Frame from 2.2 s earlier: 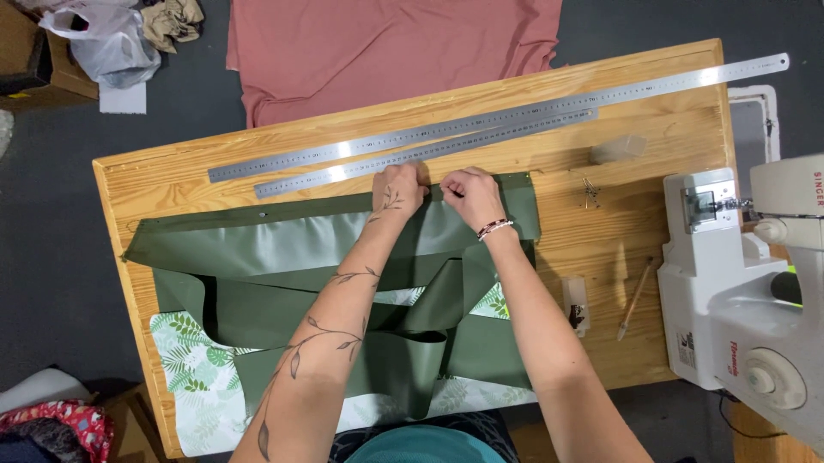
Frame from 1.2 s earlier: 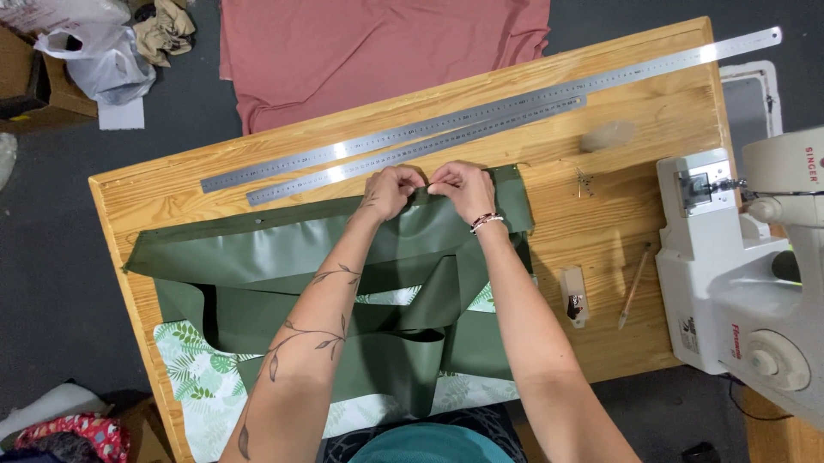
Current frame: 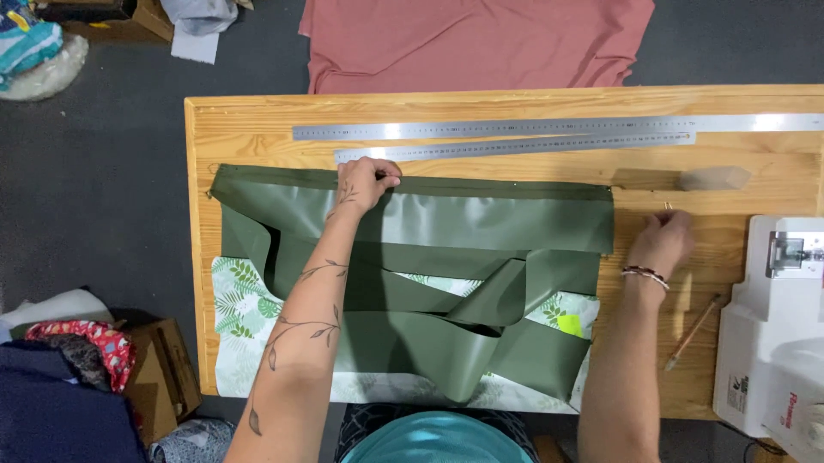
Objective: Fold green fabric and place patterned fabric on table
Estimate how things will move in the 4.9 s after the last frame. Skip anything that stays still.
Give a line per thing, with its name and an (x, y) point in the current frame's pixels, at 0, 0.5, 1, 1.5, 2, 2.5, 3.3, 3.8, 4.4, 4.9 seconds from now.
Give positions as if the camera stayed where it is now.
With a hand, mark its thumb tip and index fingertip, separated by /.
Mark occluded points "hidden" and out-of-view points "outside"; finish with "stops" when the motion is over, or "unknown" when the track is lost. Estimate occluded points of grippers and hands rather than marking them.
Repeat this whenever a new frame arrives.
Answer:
long green fabric strip: (463, 309) (459, 313) (454, 312) (459, 311) (448, 311) (451, 309) (449, 316) (442, 317) stops
left hand: (400, 179)/(399, 179) (396, 182)/(397, 178) (395, 181)/(397, 179) (387, 181)/(402, 182) (391, 179)/(398, 177) (316, 171)/(319, 169) (308, 174)/(310, 176) stops
right hand: (651, 220)/(657, 218) (420, 185)/(419, 181) (413, 189)/(413, 184) (410, 185)/(409, 185) (420, 183)/(431, 171) (651, 231)/(667, 237) (622, 227)/(623, 225) (496, 238)/(500, 237) (323, 186)/(322, 182) (327, 185)/(328, 183)

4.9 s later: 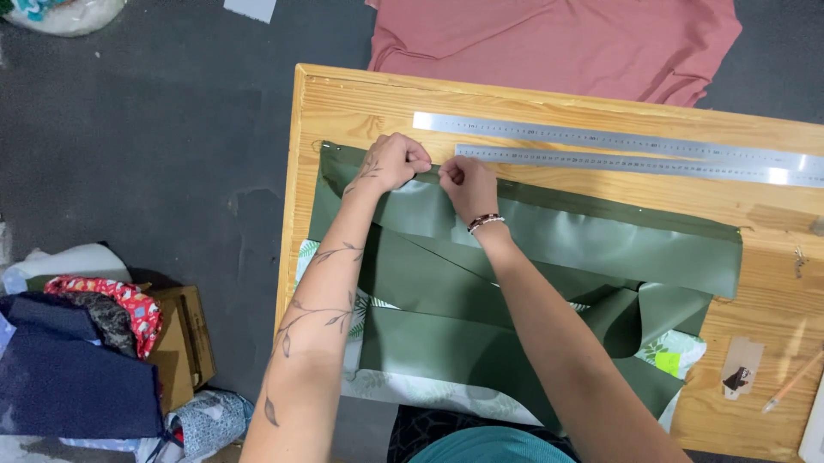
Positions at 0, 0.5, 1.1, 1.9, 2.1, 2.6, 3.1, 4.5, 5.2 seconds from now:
large green fabric sheet: (515, 280) (508, 283) (507, 284) (507, 282) (506, 282) (505, 282) (510, 279) (496, 275) (496, 275)
long green fabric strip: (560, 332) (564, 333) (563, 333) (565, 333) (564, 332) (565, 331) (569, 328) (553, 348) (556, 347)
left hand: (428, 169)/(432, 163) (423, 170)/(434, 169) (422, 174)/(431, 168) (423, 167)/(432, 166) (424, 169)/(433, 167) (424, 173)/(433, 166) (399, 182)/(365, 148) (457, 300)/(443, 266) (526, 418)/(553, 346)
right hand: (441, 176)/(442, 174) (438, 173)/(440, 176) (440, 172)/(442, 176) (440, 172)/(442, 175) (441, 172)/(443, 175) (431, 174)/(458, 164) (414, 216)/(421, 182) (640, 323)/(637, 318) (655, 374)/(655, 366)

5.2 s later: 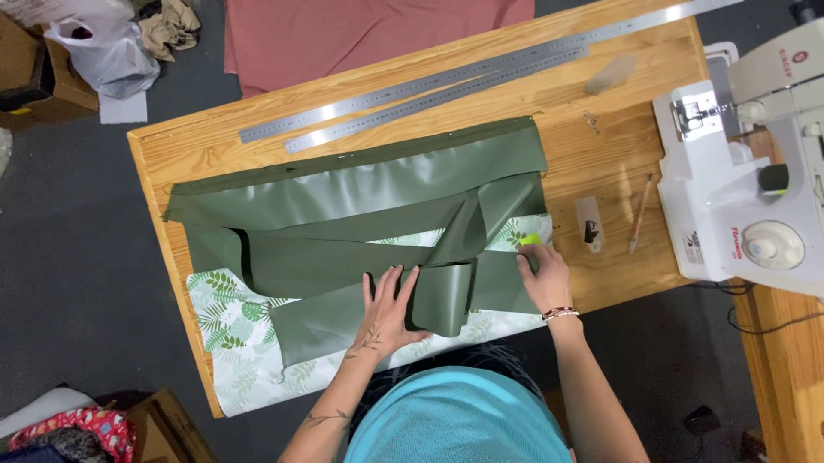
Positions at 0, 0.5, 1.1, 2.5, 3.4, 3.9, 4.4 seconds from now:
long green fabric strip: (431, 270) (427, 267) (409, 250) (433, 259) (435, 316) stops
leaf-patterned fabric: (277, 347) (277, 347) (277, 347) (336, 367) outside outside outside
left hand: (427, 340)/(418, 267) (394, 268)/(397, 259) (449, 267)/(469, 265) (473, 324)/(499, 270) (591, 375)/(569, 359) outside outside
right hand: (519, 257)/(520, 252) (511, 280)/(521, 256) (484, 291)/(481, 270) (525, 271)/(530, 258) outside outside outside

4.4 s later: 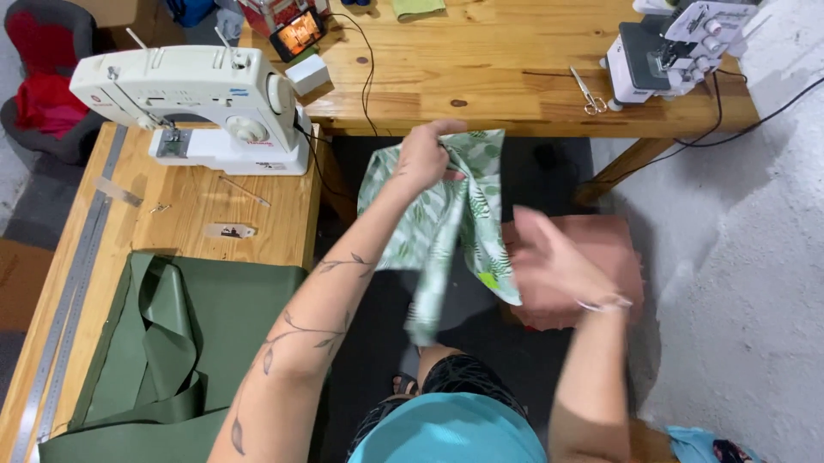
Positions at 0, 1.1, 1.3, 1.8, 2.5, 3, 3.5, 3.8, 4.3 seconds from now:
large green fabric sheet: (174, 367) (174, 367) (174, 367) (174, 367) (174, 367) (174, 367) (254, 383) (247, 390) outside
long green fabric strip: (161, 392) (161, 392) (161, 392) (161, 392) (161, 392) (161, 392) (165, 453) (170, 446) outside
leaf-patterned fabric: (438, 219) outside outside outside (467, 71) stops
left hand: (442, 152)/(477, 129) (432, 40)/(446, 69) outside/(434, 11) (391, 59)/(372, 58) (303, 233)/(299, 224) outside outside outside outside
right hand: (503, 278)/(516, 216) outside (489, 26)/(470, 11) (429, 87)/(435, 64) (299, 188)/(295, 193) (187, 379)/(186, 386) (112, 415)/(88, 389) (122, 415)/(99, 385) (135, 425)/(121, 421)

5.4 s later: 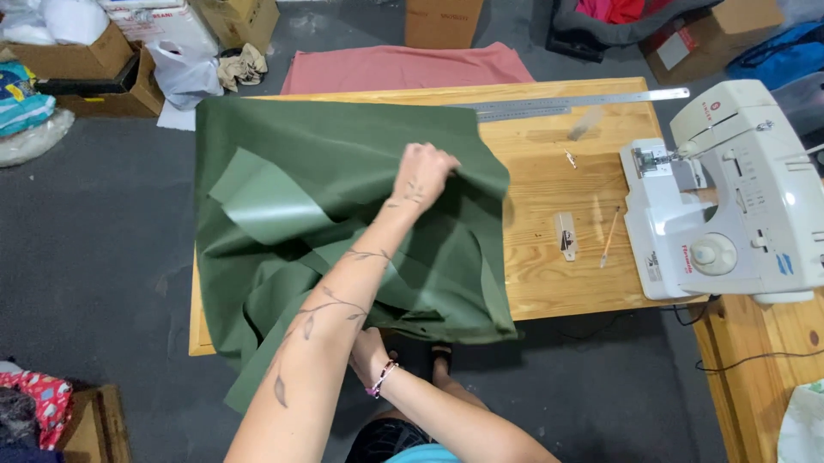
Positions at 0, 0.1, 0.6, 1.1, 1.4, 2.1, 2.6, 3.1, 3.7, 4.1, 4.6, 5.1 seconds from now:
large green fabric sheet: (354, 225) (356, 230) (361, 228) (348, 219) (353, 223) (379, 219) (379, 219) (379, 219) (379, 219) (380, 207) (382, 231) (383, 253)
long green fabric strip: (335, 257) (333, 263) (361, 273) (344, 258) (356, 262) (374, 279) (373, 255) (356, 74) (381, 76) (393, 69) (386, 114) (395, 158)
left hand: (440, 170)/(455, 175) (460, 196)/(467, 202) (330, 223)/(299, 197) (322, 244)/(292, 237) (352, 276)/(326, 263) (361, 271)/(360, 257) (338, 341)/(329, 306) (148, 149)/(157, 121) (275, 113)/(249, 100) (310, 167)/(266, 143) (312, 225)/(267, 196) (315, 257)/(271, 234)
right hand: (355, 323)/(367, 338) (358, 333)/(364, 343) (393, 371)/(388, 378) (476, 266)/(505, 240) (501, 300)/(519, 285) (455, 283)/(473, 267) (422, 170)/(413, 167) (524, 8)/outside (426, 124)/(422, 123) (471, 164)/(508, 133) (477, 209)/(513, 177) (500, 248)/(521, 232)

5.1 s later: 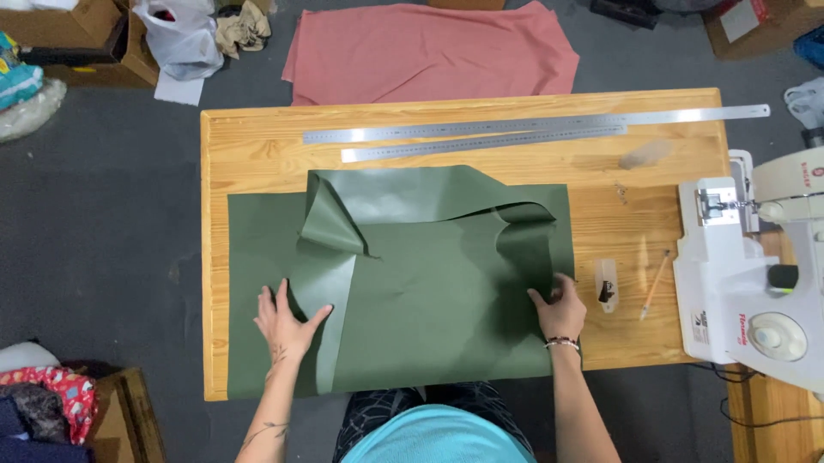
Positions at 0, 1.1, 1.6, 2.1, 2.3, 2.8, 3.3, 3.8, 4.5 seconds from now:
long green fabric strip: (418, 195) (428, 213) (465, 239) (494, 299) (494, 289) (427, 258) (436, 251) (431, 248) (414, 241)
left hand: (331, 308)/(284, 279) (547, 223)/(537, 219) (614, 267)/(595, 267) (612, 241)/(591, 246) (584, 252)/(571, 250) (545, 257)/(544, 250) (575, 260)/(565, 260) (562, 207)/(535, 212) (557, 218)/(570, 195)
right hand: (529, 293)/(553, 277) (543, 360)/(566, 327) (624, 424)/(637, 427) (527, 385)/(549, 375) (561, 361)/(568, 359) (580, 218)/(568, 223) (552, 231)/(547, 231) (568, 203)/(564, 196) (563, 205)/(565, 202)

